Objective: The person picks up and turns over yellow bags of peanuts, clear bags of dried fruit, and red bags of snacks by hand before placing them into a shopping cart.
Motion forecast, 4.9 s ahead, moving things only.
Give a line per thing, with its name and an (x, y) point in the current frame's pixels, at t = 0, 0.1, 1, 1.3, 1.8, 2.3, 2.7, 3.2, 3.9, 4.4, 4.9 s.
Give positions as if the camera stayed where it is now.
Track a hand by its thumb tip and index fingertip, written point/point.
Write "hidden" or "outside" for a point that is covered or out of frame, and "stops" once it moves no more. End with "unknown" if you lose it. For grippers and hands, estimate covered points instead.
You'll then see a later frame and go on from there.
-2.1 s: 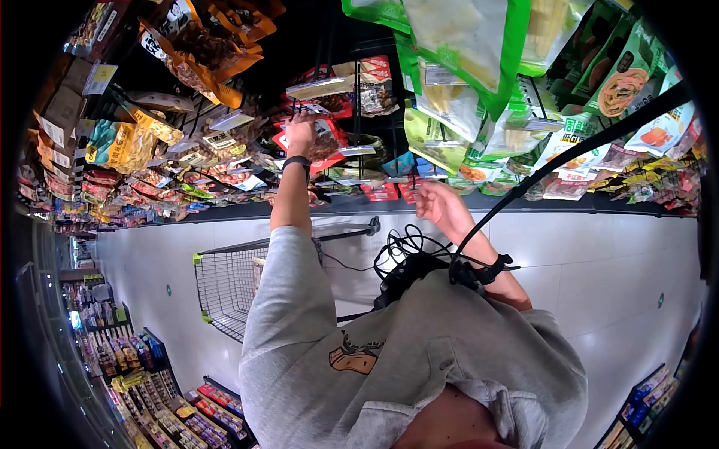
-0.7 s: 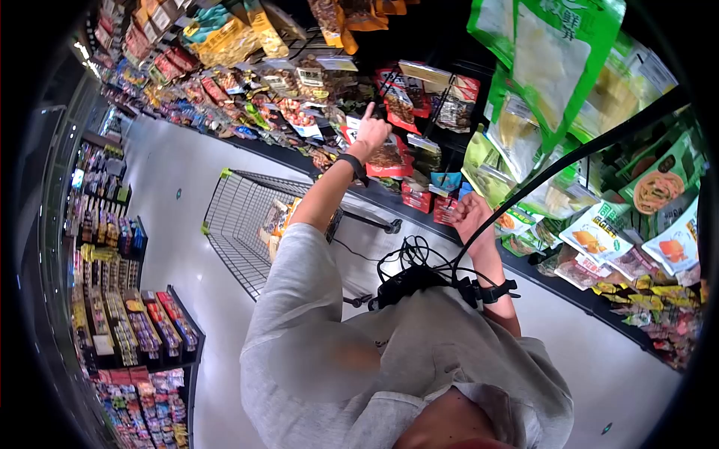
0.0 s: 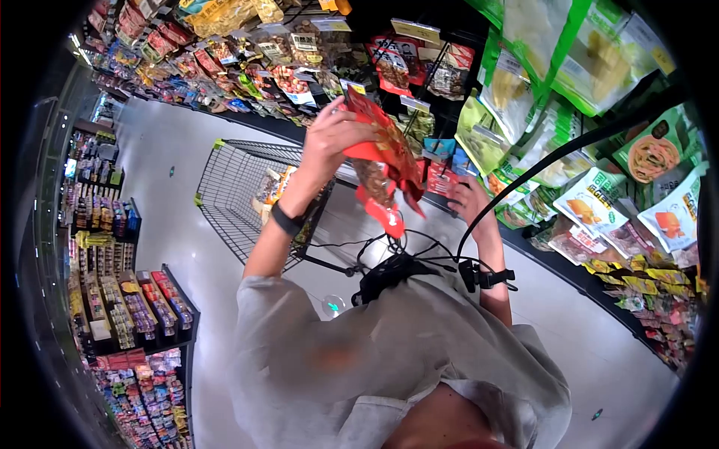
red snack bag: (388, 152) (376, 159) (289, 261) (293, 271) (287, 276) (306, 271) (294, 279) (291, 288) (303, 288) (329, 264) (305, 293)
red snack bag: hidden hidden (276, 302) (274, 310) (269, 317) (281, 304) hidden hidden (283, 317) (290, 306) (284, 320)
red snack bag: hidden hidden hidden hidden hidden hidden (262, 309) (261, 315) (260, 324) (260, 329) (260, 336)
left hand: (360, 137)/(373, 130) (338, 155)/(346, 145) (253, 307)/(269, 277) (258, 321)/(273, 289) (275, 321)/(267, 296) (287, 294)/(287, 277) (274, 306)/(271, 291) unknown
right hand: (471, 177)/(458, 175) (446, 188)/(436, 177) (362, 277)/(348, 257) (347, 287)/(350, 286) (344, 289)/(345, 284) (348, 279)/(348, 267) (361, 269)/(360, 284) (352, 284)/(342, 297) (342, 288)/(337, 287) (378, 285)/(355, 290) (344, 307)/(342, 315)

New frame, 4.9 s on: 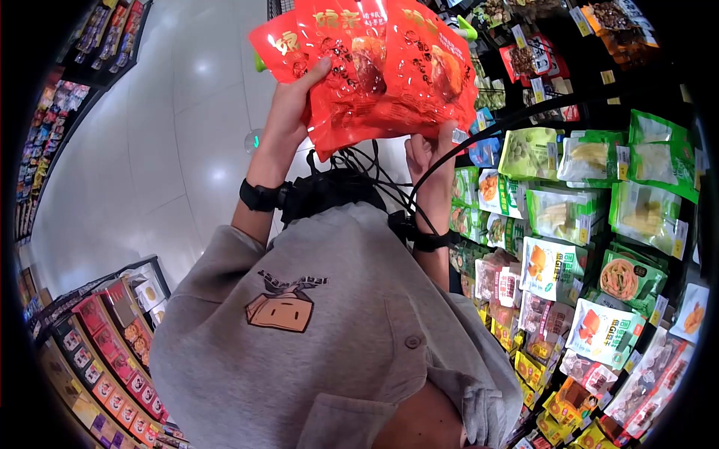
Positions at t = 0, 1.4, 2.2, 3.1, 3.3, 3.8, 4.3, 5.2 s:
red snack bag: (429, 73) (420, 79) (440, 82) (507, 95) (496, 93) (445, 79) (411, 79) (401, 45)
red snack bag: (348, 70) (346, 78) (370, 78) (470, 87) (458, 85) (375, 84) (367, 81) hidden
red snack bag: (290, 58) (300, 67) (324, 64) (366, 83) (361, 80) (325, 64) (333, 65) hidden
left hand: (327, 58)/(329, 48) (329, 69)/(330, 58) (363, 76)/(358, 61) (333, 53)/(349, 52) (328, 52)/(343, 51) (331, 49)/(354, 51) (346, 78)/(351, 70) (364, 41)/(367, 37)
right hand: (452, 122)/(427, 127) (441, 123)/(413, 132) (452, 126)/(435, 111) (502, 150)/(492, 124) (492, 146)/(477, 117) (455, 130)/(443, 115) (434, 116)/(433, 101) (432, 82)/(421, 73)

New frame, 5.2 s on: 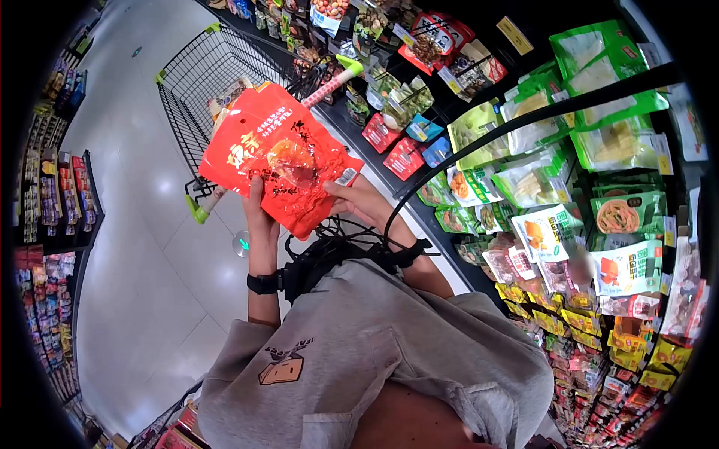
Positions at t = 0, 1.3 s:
red snack bag: (286, 155) (233, 101)
left hand: (255, 174)/(259, 158) (230, 96)/(226, 93)
right hand: (327, 180)/(319, 168) (329, 74)/(314, 89)

